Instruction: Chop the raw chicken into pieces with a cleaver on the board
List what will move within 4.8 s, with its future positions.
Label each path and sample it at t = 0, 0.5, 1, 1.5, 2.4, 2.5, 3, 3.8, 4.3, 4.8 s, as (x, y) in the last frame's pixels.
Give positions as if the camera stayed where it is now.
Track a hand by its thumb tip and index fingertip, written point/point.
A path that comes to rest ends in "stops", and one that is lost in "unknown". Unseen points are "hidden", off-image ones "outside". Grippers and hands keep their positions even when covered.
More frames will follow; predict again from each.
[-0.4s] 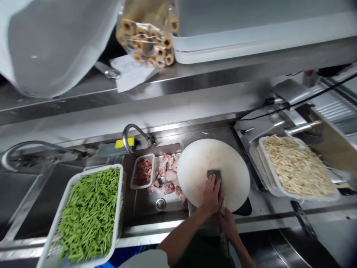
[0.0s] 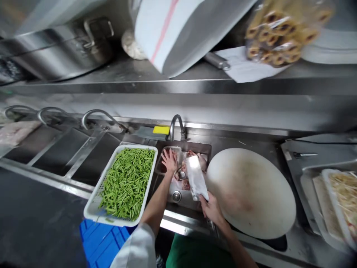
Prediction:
steel cleaver: (196, 179) (216, 188) (238, 199) (261, 210) (257, 200) (263, 198) (252, 197) (251, 200) (249, 198) (249, 203)

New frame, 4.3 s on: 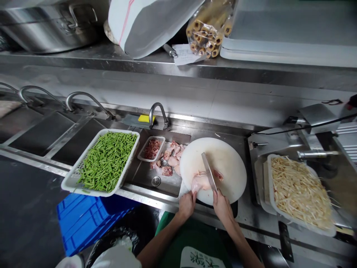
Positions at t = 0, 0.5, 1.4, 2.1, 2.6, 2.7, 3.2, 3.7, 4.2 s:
steel cleaver: (210, 173) (210, 179) (215, 180) (206, 175) (205, 173) (203, 169) (218, 167) (223, 162) (230, 156)
raw chicken leg: (203, 182) (201, 186) (201, 184) (199, 184) (198, 183) (195, 180) stops
right hand: (216, 191)/(214, 193) (214, 191)/(212, 193) (219, 194)/(217, 199) (214, 188)/(213, 194) (211, 189)/(211, 196) (208, 186)/(208, 193) (217, 179)/(218, 187) unknown

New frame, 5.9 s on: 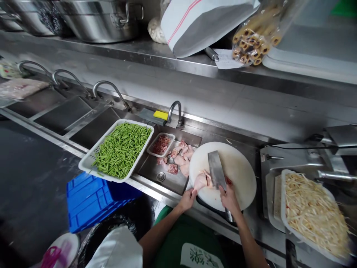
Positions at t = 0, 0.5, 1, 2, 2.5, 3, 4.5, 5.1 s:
steel cleaver: (218, 173) (209, 181) (217, 169) (205, 169) (204, 166) (212, 167) (205, 172) (224, 163)
left hand: (197, 190)/(197, 197) (197, 190)/(197, 197) (200, 192)/(198, 197) (201, 190)/(201, 194) (205, 186)/(205, 178) (204, 186)/(205, 179) (183, 182)/(185, 184) (197, 185)/(197, 190)
right hand: (220, 184)/(219, 182) (213, 201)/(212, 201) (219, 183)/(219, 175) (208, 183)/(209, 180) (208, 181)/(207, 182) (214, 178)/(214, 174) (204, 187)/(204, 184) (225, 181)/(225, 182)

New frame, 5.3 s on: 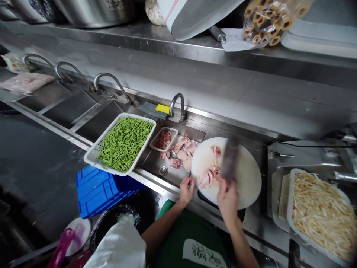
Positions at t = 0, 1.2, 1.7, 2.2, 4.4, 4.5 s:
steel cleaver: (230, 160) hidden (241, 152) hidden hidden (237, 189)
raw chicken leg: (207, 178) (205, 178) (207, 177) (206, 180) (216, 177) (217, 178)
left hand: (195, 180)/(196, 183) (204, 185)/(204, 184) (196, 183)/(197, 186) (201, 189)/(203, 186) (204, 181)/(211, 184) (208, 184)/(213, 186)

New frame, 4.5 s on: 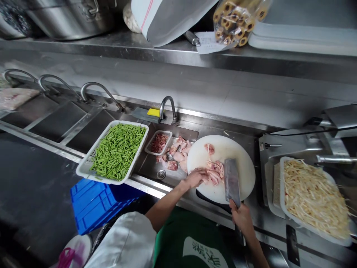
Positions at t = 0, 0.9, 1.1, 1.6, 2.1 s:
steel cleaver: (233, 184) (210, 172) (215, 174) (210, 166) (217, 162)
raw chicken leg: (213, 175) (202, 178) (205, 177) (210, 174) (210, 174)
left hand: (204, 182)/(210, 183) (195, 179)/(197, 178) (197, 177)/(198, 178) (184, 177)/(183, 179) (194, 174)/(194, 176)
right hand: (231, 199)/(229, 206) (212, 187)/(211, 182) (219, 189)/(217, 195) (215, 183)/(214, 179) (225, 177)/(224, 175)

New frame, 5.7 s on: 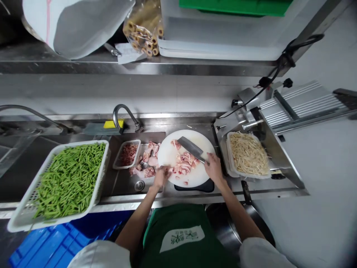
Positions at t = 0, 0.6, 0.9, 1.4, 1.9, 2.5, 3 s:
steel cleaver: (192, 149) (192, 148) (173, 175) (179, 164) (170, 159) (176, 161) (169, 163)
left hand: (169, 172)/(169, 170) (132, 184)/(126, 187) (148, 178)/(144, 178) (165, 173)/(164, 174) (174, 175)/(176, 174) (165, 174)/(165, 173) (174, 179)/(176, 177)
right hand: (204, 163)/(205, 155) (200, 168)/(198, 164) (185, 187)/(185, 190) (188, 180)/(188, 180) (177, 173)/(178, 171) (185, 176)/(184, 177) (177, 175)/(177, 176)

